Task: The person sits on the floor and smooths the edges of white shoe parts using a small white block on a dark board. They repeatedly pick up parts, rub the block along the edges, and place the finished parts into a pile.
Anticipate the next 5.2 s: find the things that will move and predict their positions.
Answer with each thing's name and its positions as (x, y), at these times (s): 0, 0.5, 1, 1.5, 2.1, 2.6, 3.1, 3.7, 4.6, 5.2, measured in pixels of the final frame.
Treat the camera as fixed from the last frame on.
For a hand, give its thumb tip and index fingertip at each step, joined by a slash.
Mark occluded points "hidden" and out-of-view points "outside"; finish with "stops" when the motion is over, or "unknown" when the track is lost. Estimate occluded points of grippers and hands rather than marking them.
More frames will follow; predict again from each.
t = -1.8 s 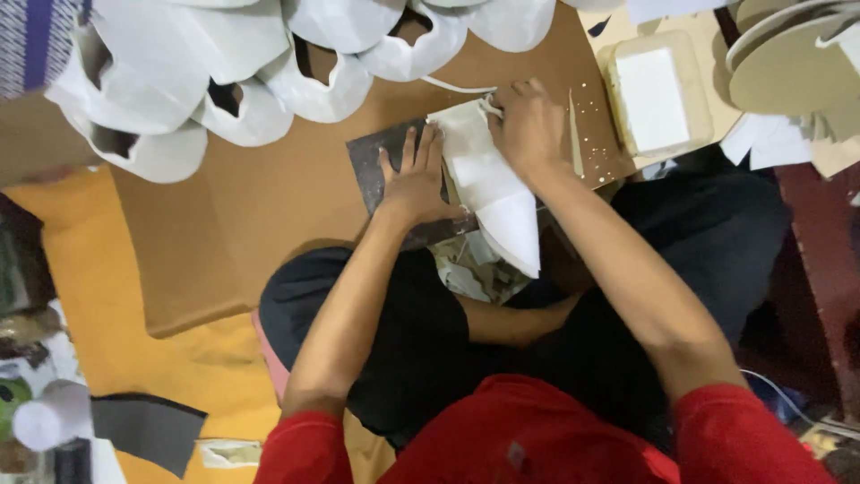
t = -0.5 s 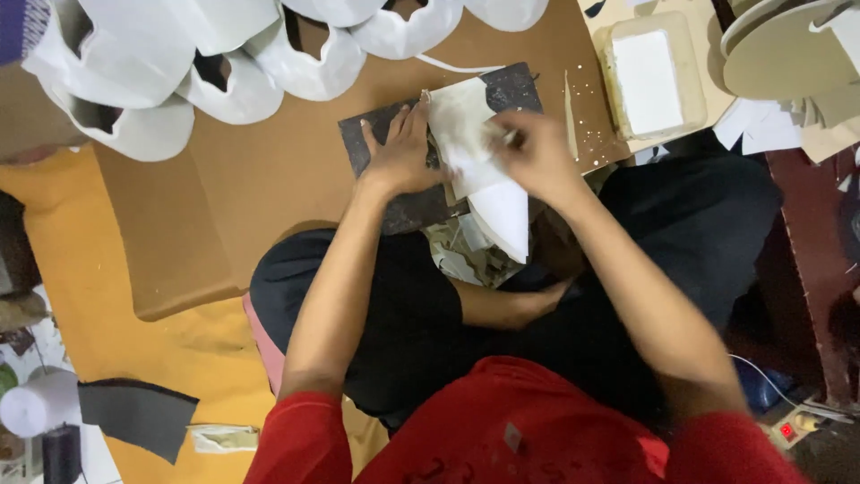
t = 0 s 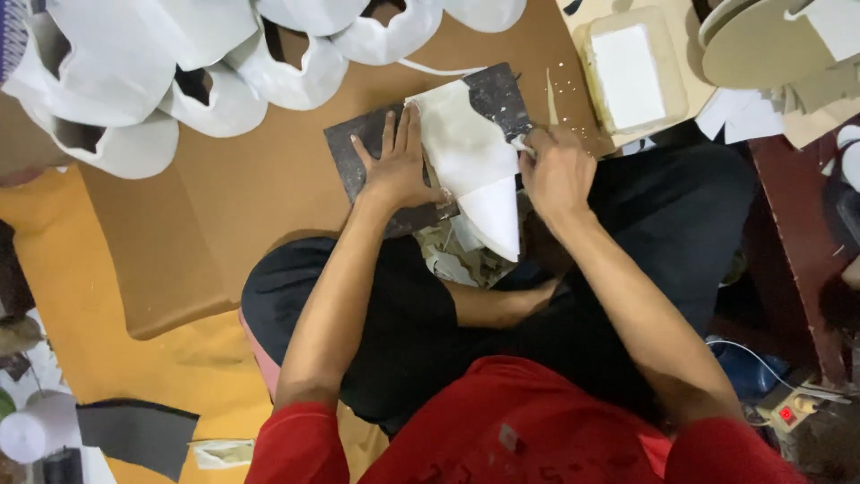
white shoe upper: (473, 161) (472, 160) (471, 164) (470, 165) (473, 177) (473, 168) (471, 166) (473, 170) (444, 148) (370, 90)
small white block: (521, 145) (526, 152) (500, 107) (483, 99) (448, 106) (474, 71) (495, 149) (475, 119) (582, 159) (316, 31)
left hand: (445, 196)/(412, 109) (444, 200)/(411, 110) (443, 202)/(414, 112) (442, 204)/(412, 113) (449, 211)/(403, 115) (449, 207)/(412, 117) (437, 205)/(411, 118) (448, 194)/(414, 97) (367, 108)/(355, 97) (357, 139)/(312, 130)
right hand: (524, 156)/(527, 144) (530, 156)/(534, 150) (504, 116)/(510, 106) (490, 109)/(496, 102) (446, 116)/(450, 104) (481, 77)/(489, 72) (498, 154)/(502, 142) (478, 123)/(483, 115) (603, 161)/(570, 142) (428, 20)/outside

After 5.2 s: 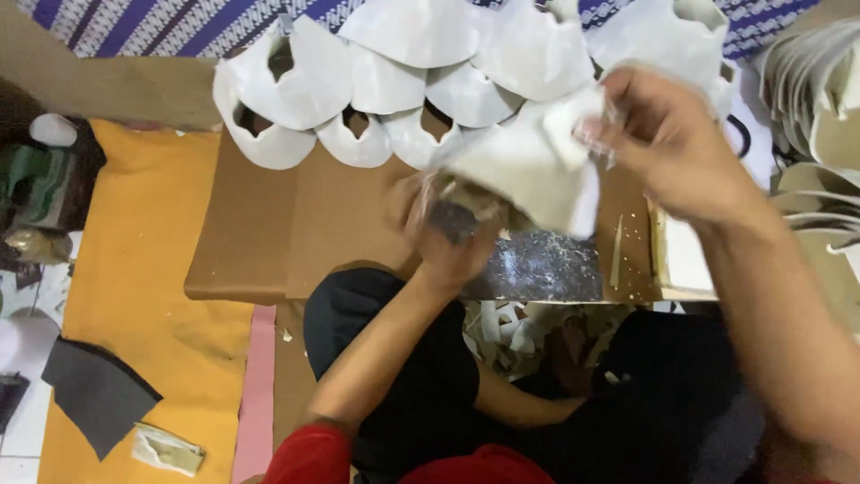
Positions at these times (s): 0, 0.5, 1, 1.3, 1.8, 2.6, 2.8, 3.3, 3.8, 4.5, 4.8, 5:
white shoe upper: (521, 168) (184, 0) (264, 67) (260, 84) (253, 56) (385, 62) stops
small white block: (570, 132) outside (228, 42) (225, 52) (237, 17) (632, 236) (694, 213) stops
left hand: (496, 198)/(471, 182) (524, 218)/(519, 183) (531, 218)/(528, 201) (528, 214)/(524, 200) (524, 216)/(520, 208) (569, 212)/(565, 204) (566, 222)/(561, 181) (561, 245)/(566, 201) (602, 266)/(596, 163) (508, 159)/(518, 153) (607, 219)/(593, 171) (599, 210)/(592, 181)
right hand: (584, 138)/(589, 124) outside (246, 42)/(240, 21) (244, 55)/(237, 34) (257, 16)/outside (608, 227)/(608, 228) (612, 201)/(619, 179) (573, 248)/(564, 245) (571, 240)/(559, 253) (692, 158)/(684, 159) (572, 188)/(573, 182) (570, 192)/(571, 186)

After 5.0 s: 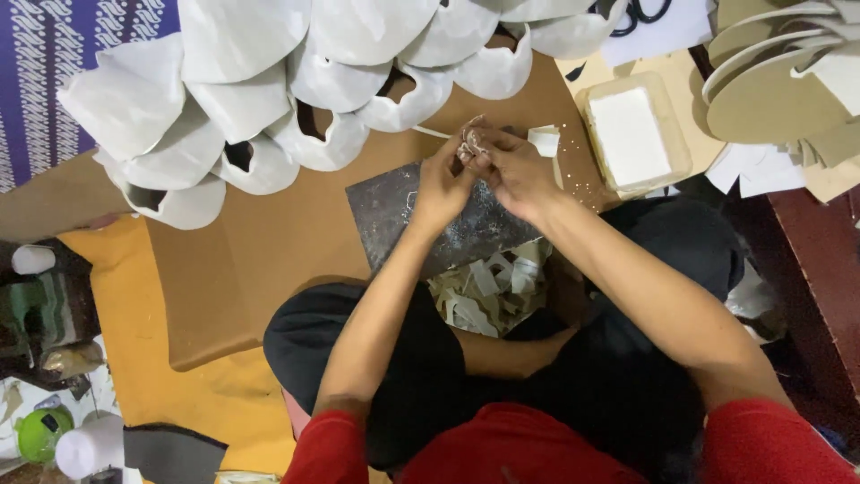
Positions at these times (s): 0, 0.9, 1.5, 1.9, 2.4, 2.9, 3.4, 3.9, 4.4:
left hand: (495, 153)/(484, 123) (435, 144)/(442, 141) (518, 174)/(476, 124) (436, 146)/(462, 171) (432, 145)/(445, 145) (404, 131)/(452, 168) (414, 132)/(469, 163) (375, 125)/(432, 93) (376, 126)/(444, 97)
right hand: (473, 140)/(474, 133) (461, 153)/(449, 127) (461, 141)/(461, 160) (438, 192)/(431, 183) (449, 192)/(446, 175) (451, 181)/(444, 160) (463, 160)/(449, 155) (488, 119)/(476, 136) (487, 121)/(471, 149)

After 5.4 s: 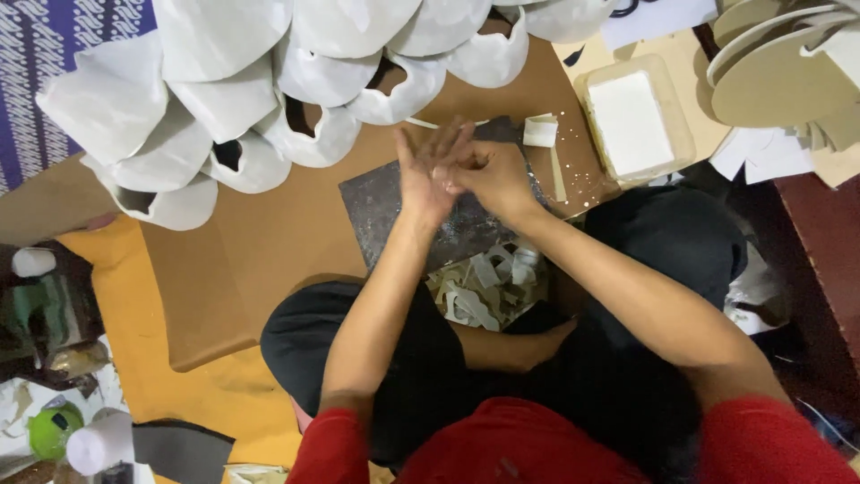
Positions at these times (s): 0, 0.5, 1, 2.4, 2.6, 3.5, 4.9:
left hand: (391, 128)/(441, 126) (419, 124)/(447, 163) (473, 142)/(462, 133) (429, 136)/(445, 125) (452, 143)/(469, 118) (519, 170)/(489, 120) (476, 151)/(451, 123)
right hand: (440, 172)/(444, 165) (423, 204)/(435, 159) (452, 191)/(453, 160) (449, 164)/(463, 117) (452, 148)/(430, 122) (473, 101)/(492, 92) (503, 156)/(461, 142)

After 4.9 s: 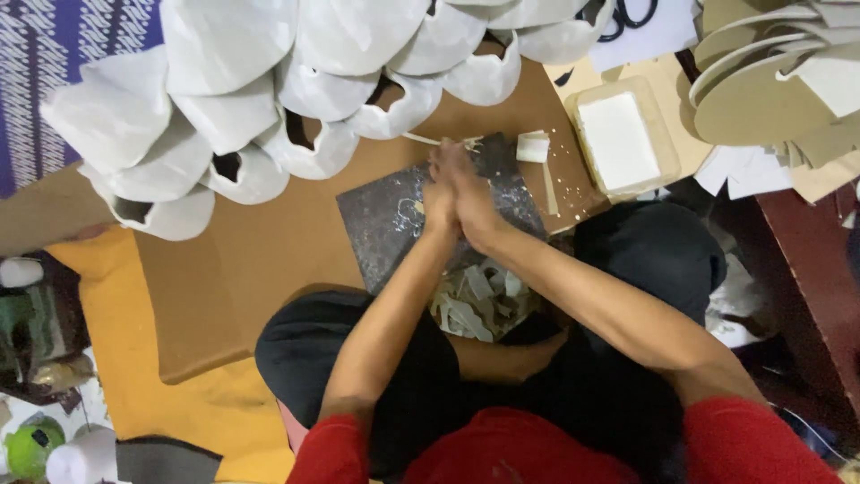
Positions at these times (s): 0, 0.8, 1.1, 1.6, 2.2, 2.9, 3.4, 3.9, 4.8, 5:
left hand: (467, 158)/(443, 131) (473, 153)/(457, 156) (421, 129)/(446, 162) (438, 152)/(440, 169) (464, 153)/(462, 150) (432, 139)/(440, 143) (442, 140)/(462, 128) (434, 136)/(435, 114) (432, 143)/(440, 130) (431, 153)/(442, 132)
right hand: (494, 163)/(453, 149) (430, 219)/(441, 170) (431, 230)/(434, 177) (443, 206)/(438, 186) (461, 179)/(457, 148) (399, 211)/(390, 146) (474, 96)/(443, 77) (477, 110)/(481, 70) (522, 86)/(481, 72) (518, 92)/(482, 73)

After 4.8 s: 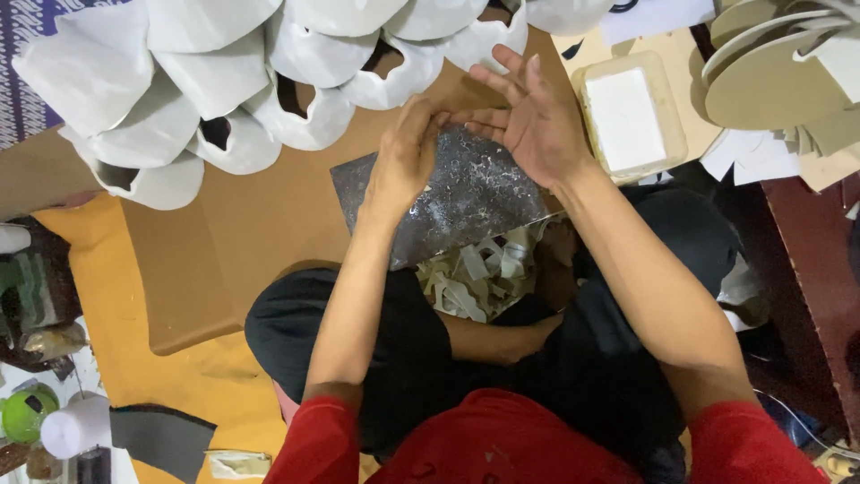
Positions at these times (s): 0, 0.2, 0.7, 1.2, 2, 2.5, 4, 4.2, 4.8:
left hand: (441, 122)/(450, 108) (439, 133)/(451, 111) (419, 103)/(418, 94) (453, 128)/(448, 118) (462, 135)/(442, 116) (458, 134)/(448, 111) (459, 127)/(443, 96) (453, 118)/(460, 110) (446, 120)/(453, 112)
right hand: (537, 63)/(494, 48) (533, 69)/(495, 49) (519, 84)/(500, 39) (464, 136)/(471, 124) (471, 156)/(473, 146) (462, 137)/(465, 135) (510, 89)/(467, 104) (501, 96)/(461, 112) (486, 116)/(454, 119)

